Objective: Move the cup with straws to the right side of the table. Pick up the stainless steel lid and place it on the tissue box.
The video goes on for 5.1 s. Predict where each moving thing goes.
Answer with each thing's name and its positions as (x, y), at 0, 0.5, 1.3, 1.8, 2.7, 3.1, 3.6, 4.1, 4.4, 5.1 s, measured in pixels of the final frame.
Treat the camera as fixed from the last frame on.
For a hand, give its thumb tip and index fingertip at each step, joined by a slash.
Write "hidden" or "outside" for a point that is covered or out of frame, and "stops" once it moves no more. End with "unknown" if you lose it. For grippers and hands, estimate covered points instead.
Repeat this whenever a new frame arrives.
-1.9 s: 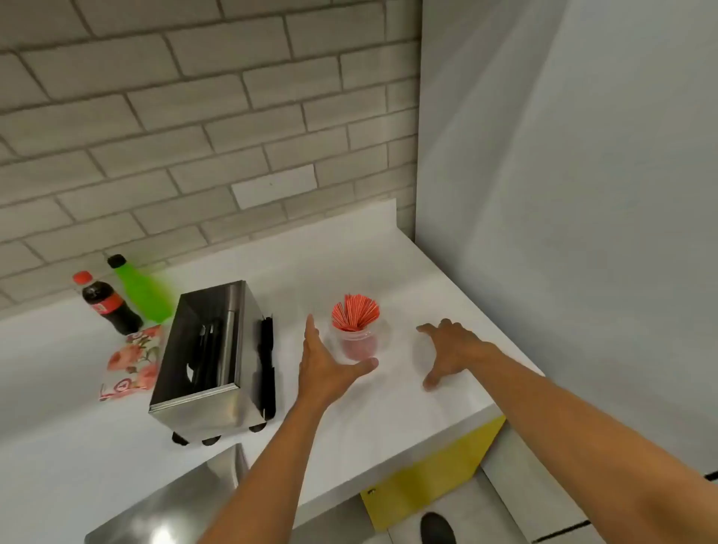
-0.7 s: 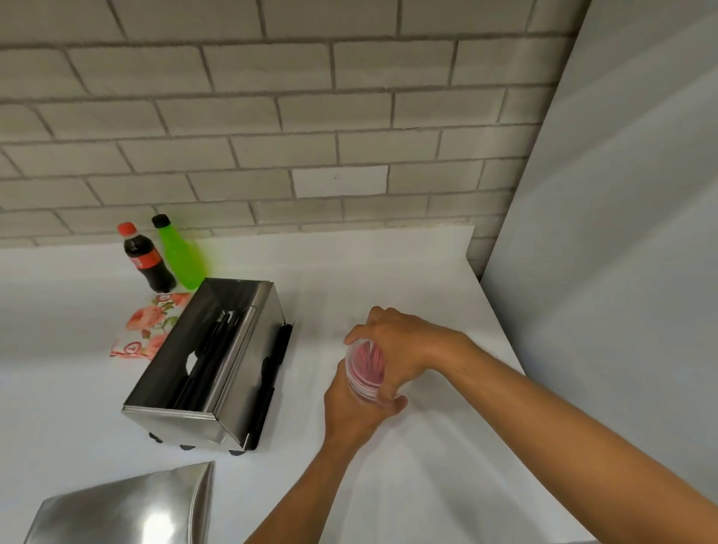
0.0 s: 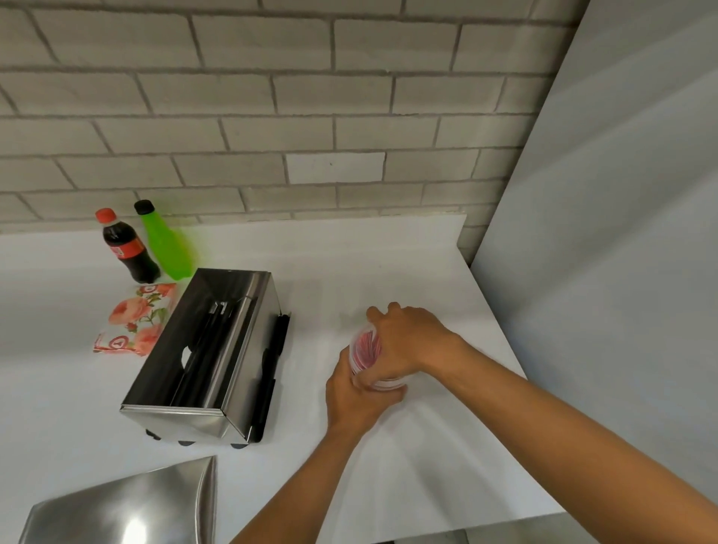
stainless steel lid: (126, 510) (126, 510) (126, 510) (126, 510) (126, 510) (126, 510) (134, 528) (136, 521) (134, 528) outside
left hand: (409, 393)/(371, 348) (411, 392)/(370, 349) (413, 387)/(365, 343) (413, 387)/(365, 344) (395, 412)/(339, 348) (332, 478)/(314, 422) outside outside outside outside
right hand: (358, 386)/(368, 321) (364, 391)/(370, 320) (395, 394)/(353, 327) (397, 395)/(354, 327) (352, 385)/(326, 319) (285, 461)/(285, 427) (195, 543)/(219, 481) outside/(205, 490) outside/(204, 505) outside/(122, 524)

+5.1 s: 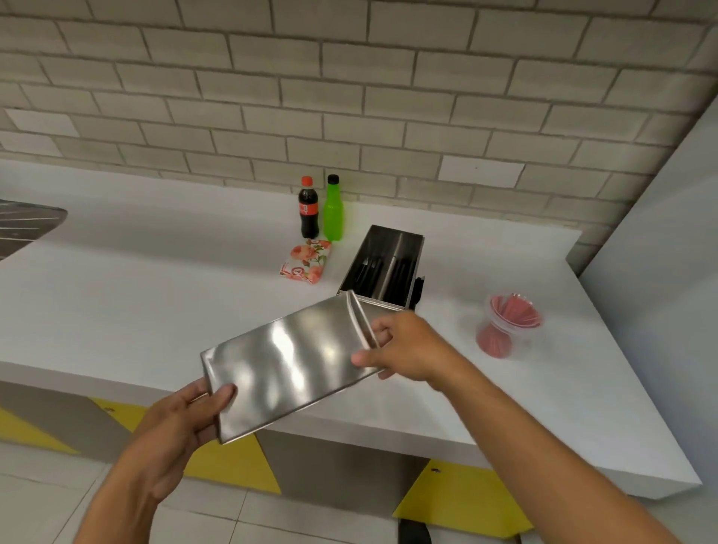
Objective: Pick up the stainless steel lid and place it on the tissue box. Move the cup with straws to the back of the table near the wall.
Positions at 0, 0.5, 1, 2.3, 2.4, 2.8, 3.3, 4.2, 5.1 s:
stainless steel lid: (292, 366) (368, 295) (383, 273) (379, 269) (378, 269) (380, 268) (384, 266) stops
left hand: (229, 397)/(238, 383) (342, 329)/(319, 321) (382, 291)/(331, 291) (396, 274)/(341, 278) (395, 276)/(340, 279) (393, 277)/(339, 280) (391, 287)/(324, 283) (431, 303)/(360, 256) (525, 348)/(483, 274)
right hand: (354, 361)/(360, 345) (417, 259)/(418, 251) (415, 232)/(419, 230) (402, 231)/(401, 231) (402, 231)/(403, 233) (404, 232)/(405, 236) (400, 219)/(401, 228) (424, 275)/(361, 228) (529, 320)/(483, 272)

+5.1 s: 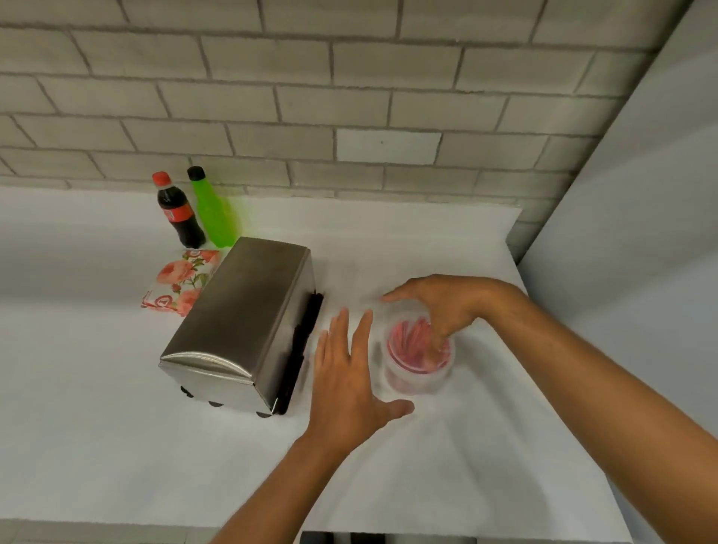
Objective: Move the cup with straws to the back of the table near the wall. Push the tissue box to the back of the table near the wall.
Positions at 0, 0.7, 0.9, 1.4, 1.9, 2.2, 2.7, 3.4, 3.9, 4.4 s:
clear plastic cup with red straws: (414, 359) (411, 354) (413, 342) (436, 288) (450, 251) (449, 240) (449, 237) (443, 237) stops
clear plastic cup cover: (418, 342) (419, 336) (421, 324) (441, 274) (452, 237) (452, 226) stops
stainless steel tissue box: (247, 334) (247, 334) (247, 334) (247, 334) (247, 334) (247, 334) (247, 334) (247, 334) (256, 343) (264, 330)
left hand: (421, 407)/(367, 309) (421, 384)/(394, 312) (418, 369)/(397, 300) (445, 280)/(443, 282) (460, 259)/(443, 217) (460, 245)/(441, 206) (463, 258)/(423, 206) (300, 296)/(213, 232) (274, 361)/(191, 298) (269, 362)/(220, 282)
right hand: (428, 367)/(379, 294) (430, 387)/(410, 312) (422, 373)/(415, 306) (447, 313)/(443, 262) (457, 269)/(455, 220) (460, 259)/(459, 211) (462, 256)/(459, 204) (330, 292)/(272, 212) (294, 308)/(207, 263) (303, 306)/(236, 258)

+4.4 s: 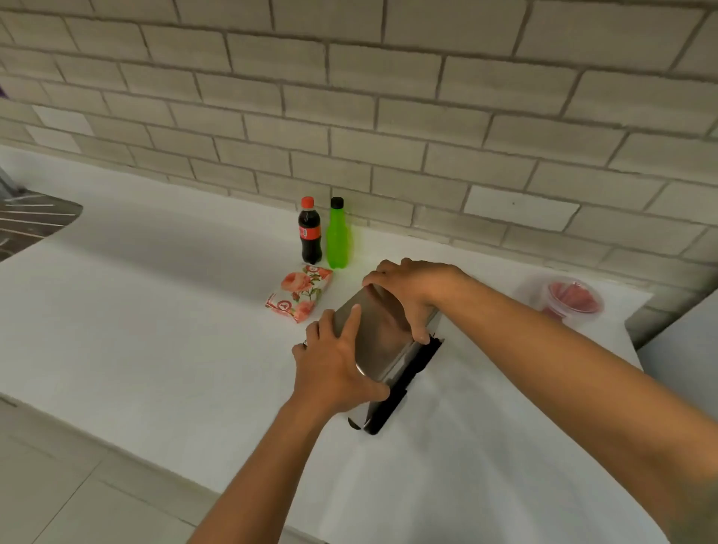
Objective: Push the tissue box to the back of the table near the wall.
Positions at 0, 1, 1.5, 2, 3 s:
stainless steel lid: (378, 329) (432, 302) (446, 284) (455, 263) (458, 254)
stainless steel tissue box: (385, 357) (424, 336) (438, 317) (445, 296) (447, 286)
left hand: (389, 389)/(357, 304) (388, 333)/(419, 283) (407, 319)/(436, 263) (416, 303)/(443, 248) (418, 291)/(446, 238)
right hand: (428, 344)/(371, 285) (440, 341)/(470, 283) (466, 339)/(483, 267) (474, 318)/(488, 249) (473, 304)/(490, 239)

